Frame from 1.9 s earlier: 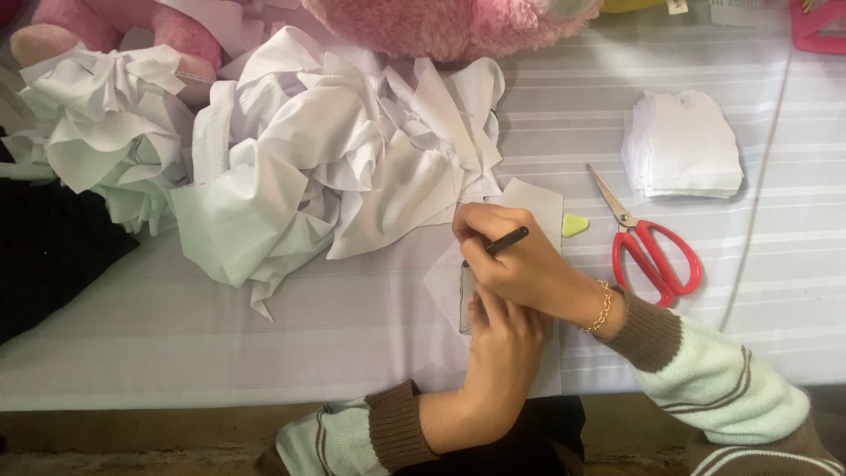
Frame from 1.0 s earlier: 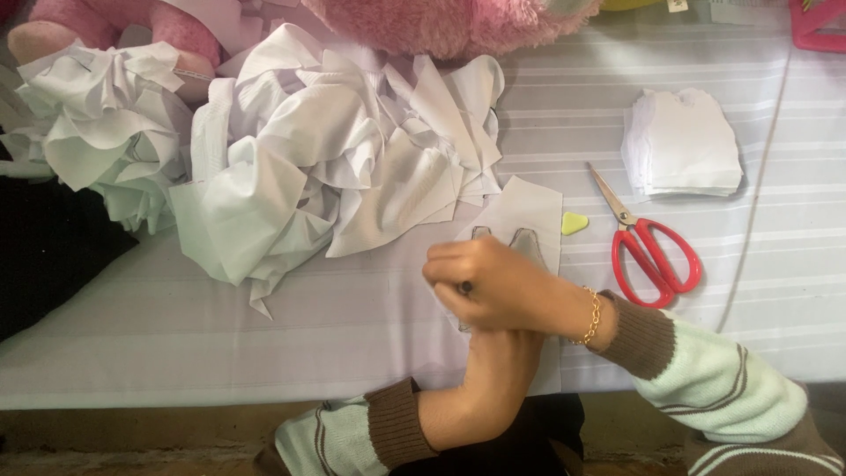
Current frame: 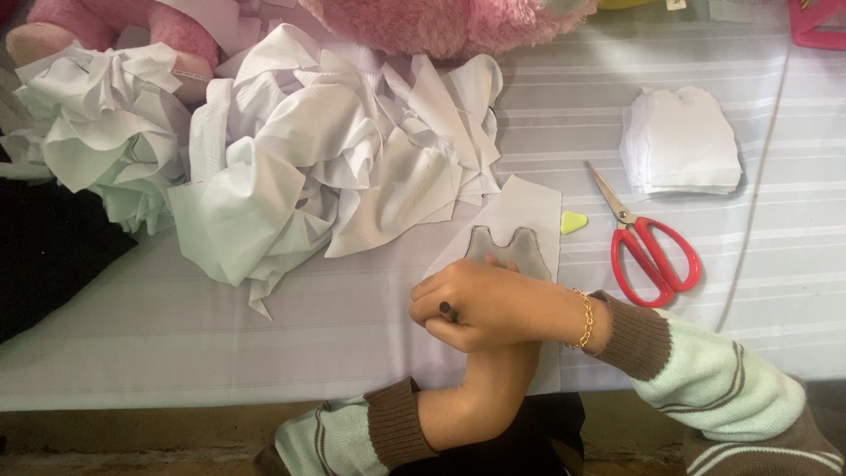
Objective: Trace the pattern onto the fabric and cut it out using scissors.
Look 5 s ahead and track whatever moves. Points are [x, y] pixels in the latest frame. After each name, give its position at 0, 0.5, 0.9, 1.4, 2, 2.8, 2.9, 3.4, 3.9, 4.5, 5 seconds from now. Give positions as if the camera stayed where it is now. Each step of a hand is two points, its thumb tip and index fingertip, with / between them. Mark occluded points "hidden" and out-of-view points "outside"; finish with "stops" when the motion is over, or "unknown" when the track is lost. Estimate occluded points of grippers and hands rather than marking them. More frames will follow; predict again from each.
black pen: [448, 312] [452, 309] [525, 294] [528, 295] [527, 293] [542, 297] [553, 297] [647, 353] [586, 385] [547, 381] [560, 374]
left hand: [500, 303]/[508, 307] [506, 318]/[515, 314] [512, 319]/[513, 303] [539, 307]/[509, 272] [498, 309]/[513, 289] [475, 305]/[521, 290] [475, 310]/[520, 295] [479, 310]/[530, 300] [477, 315]/[535, 302] [470, 323]/[538, 309] [474, 322]/[544, 318]
right hand: [432, 311]/[446, 332] [435, 312]/[454, 332] [498, 272]/[480, 291] [581, 297]/[567, 310] [581, 297]/[553, 311] [574, 304]/[549, 300] [574, 302]/[546, 294] [566, 366]/[582, 366] [554, 360]/[550, 366] [520, 356]/[515, 365] [532, 346]/[526, 359]

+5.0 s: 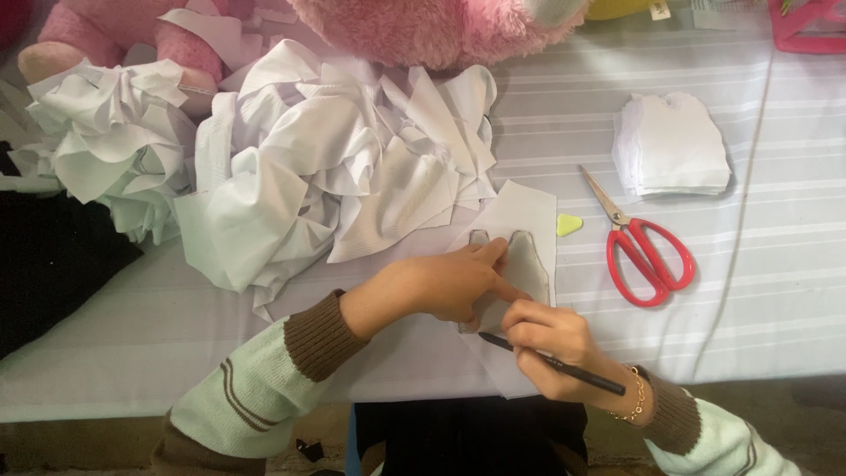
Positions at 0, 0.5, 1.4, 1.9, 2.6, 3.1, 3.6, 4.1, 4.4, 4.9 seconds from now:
black pen: [551, 362] [570, 357] [599, 353] [625, 349] [575, 341] [562, 327] [688, 247] [563, 259] [659, 108] [558, 171]
gray vest-shaped pattern template: [510, 284] [510, 284] [510, 284] [510, 284] [510, 284] [506, 287] [534, 266] [580, 233] stops
white fabric piece: [521, 216] [521, 216] [521, 216] [521, 216] [521, 216] [514, 356] [509, 285] [515, 286] [577, 79] [566, 74]
left hand: [468, 317]/[536, 311] [471, 313]/[540, 309] [463, 325]/[522, 306] [464, 326]/[525, 305] [471, 301]/[510, 287] [444, 232]/[466, 220] [458, 238]/[462, 229] [531, 232]/[532, 238] [434, 166]/[431, 135] [463, 135]/[472, 130]
right hand: [524, 336]/[518, 349] [541, 330]/[534, 346] [560, 330]/[556, 348] [581, 326]/[578, 346] [541, 319]/[534, 297] [534, 339]/[523, 304] [667, 211]/[675, 207] [548, 271]/[561, 269] [624, 102]/[659, 51] [514, 171]/[518, 129]

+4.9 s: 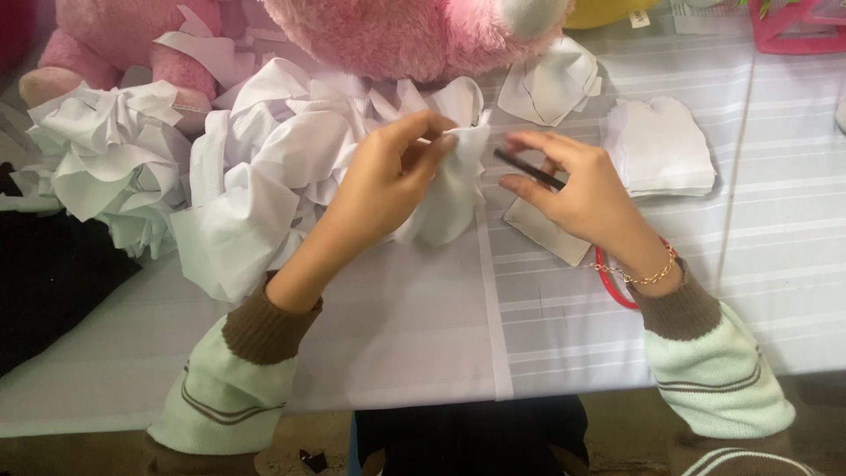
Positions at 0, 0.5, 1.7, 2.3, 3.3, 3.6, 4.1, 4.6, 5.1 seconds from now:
black pen: [545, 177] [547, 168] [571, 153] [618, 130] [577, 149] [566, 174] [595, 183] [595, 247] [573, 277]
white fabric piece: [449, 185] [463, 197] [519, 211] [546, 191] [515, 263] [516, 224] [530, 225] [537, 255] [501, 227]
left hand: [450, 145]/[459, 140] [391, 88]/[444, 118] [469, 163]/[481, 157] [414, 120]/[361, 47] [518, 269]/[532, 265] [497, 227]/[491, 193] [482, 181]/[471, 185] [475, 211]/[488, 203] [444, 224]/[461, 204]
right hand: [502, 178]/[505, 137] [509, 182]/[511, 191] [538, 179]/[560, 196] [598, 146]/[599, 174] [544, 165]/[557, 187] [525, 223]/[526, 209] [578, 218]/[552, 212] [560, 240]/[555, 252] [536, 271]/[534, 276]

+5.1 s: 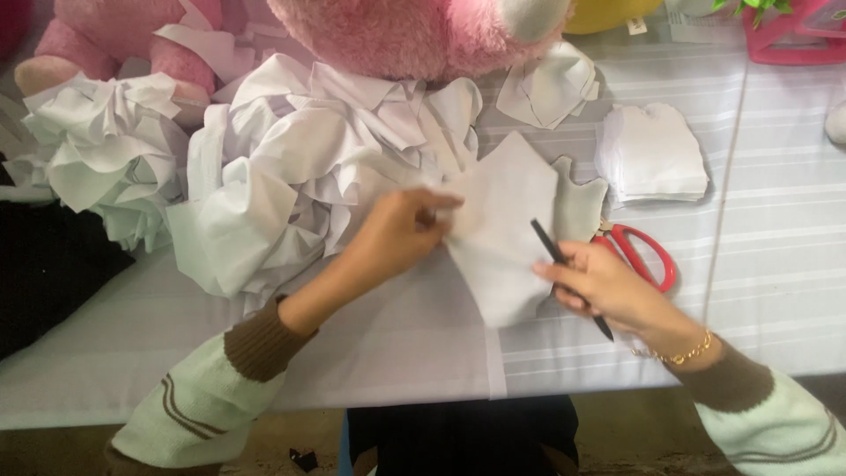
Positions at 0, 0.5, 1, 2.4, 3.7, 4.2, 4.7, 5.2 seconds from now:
black pen: [571, 279] [590, 267] [579, 241] [552, 335] [552, 313] [558, 339] [559, 358] [560, 358]
gray vest-shaped pattern template: [576, 205] [576, 205] [562, 194] [490, 259] [485, 272] [490, 270] stops
white fabric piece: [502, 227] [490, 262] [486, 244] [500, 194] [498, 204] stops
left hand: [445, 222]/[463, 203] [457, 308]/[452, 261] [482, 298]/[482, 309] [450, 225]/[464, 213] [454, 295]/[474, 244] [463, 306]/[477, 243] [467, 303]/[484, 245] [467, 300]/[486, 243]
right hand: [534, 272]/[533, 277] [556, 294]/[554, 271] [589, 246]/[582, 220] [518, 312]/[517, 302] [517, 326]/[511, 293] [516, 341]/[535, 319] [521, 362]/[535, 335] [527, 357]/[536, 334]

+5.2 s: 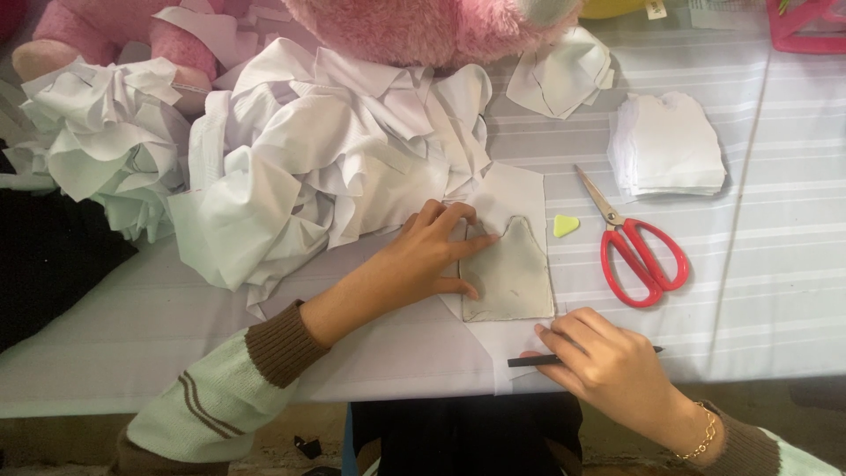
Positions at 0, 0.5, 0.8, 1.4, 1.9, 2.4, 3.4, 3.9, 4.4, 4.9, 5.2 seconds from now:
black pen: [568, 357] [569, 359] [561, 366] [556, 373] [556, 375] [557, 373] [560, 376] [558, 376] [558, 376] [564, 365] [565, 348]
gray vest-shaped pattern template: [506, 272] [506, 272] [505, 272] [519, 282] [525, 280] [515, 279] [500, 265] stops
left hand: [475, 297]/[495, 239] [473, 295]/[496, 237] [471, 299]/[493, 240] [490, 304]/[519, 274] [511, 321]/[506, 281] [492, 313]/[521, 274] [479, 300]/[494, 198] [460, 290]/[492, 232] stops
right hand: [534, 355]/[544, 333] [538, 355]/[543, 334] [550, 362]/[543, 332] [549, 373]/[548, 332] [548, 370]/[550, 337] [549, 370]/[550, 336] [554, 374]/[550, 339] [552, 372]/[551, 340] [553, 371]/[551, 340] [553, 356]/[553, 327] [558, 340]/[529, 306]

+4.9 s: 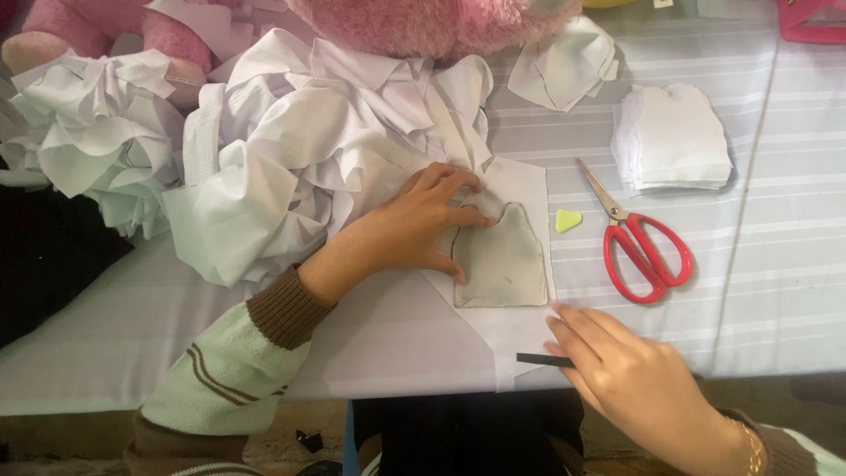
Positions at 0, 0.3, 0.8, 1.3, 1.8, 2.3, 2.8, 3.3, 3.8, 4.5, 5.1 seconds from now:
black pen: [568, 362] [569, 344] [566, 342] [639, 233] [598, 178] [614, 203] [592, 211] [590, 219] [590, 215] [595, 227] [595, 237]
gray vest-shaped pattern template: [500, 259] [500, 260] [513, 264] [527, 270] stops
left hand: [461, 282]/[490, 228] [460, 285]/[492, 224] [474, 285]/[498, 248] [515, 286]/[515, 251] [528, 290]/[531, 236] [525, 286]/[527, 226] [523, 302]/[518, 246] [522, 306]/[519, 245] [522, 307]/[524, 251] [525, 305]/[524, 254] [528, 306]/[530, 252]
right hand: [557, 353]/[557, 324] [561, 337]/[533, 303] [558, 334]/[534, 302] [618, 210]/[576, 202] [581, 159]/[565, 173] [592, 181]/[585, 193] [581, 196]/[567, 207] [576, 201]/[560, 219] [580, 198]/[564, 214] [579, 210]/[565, 230] [583, 217]/[564, 237]

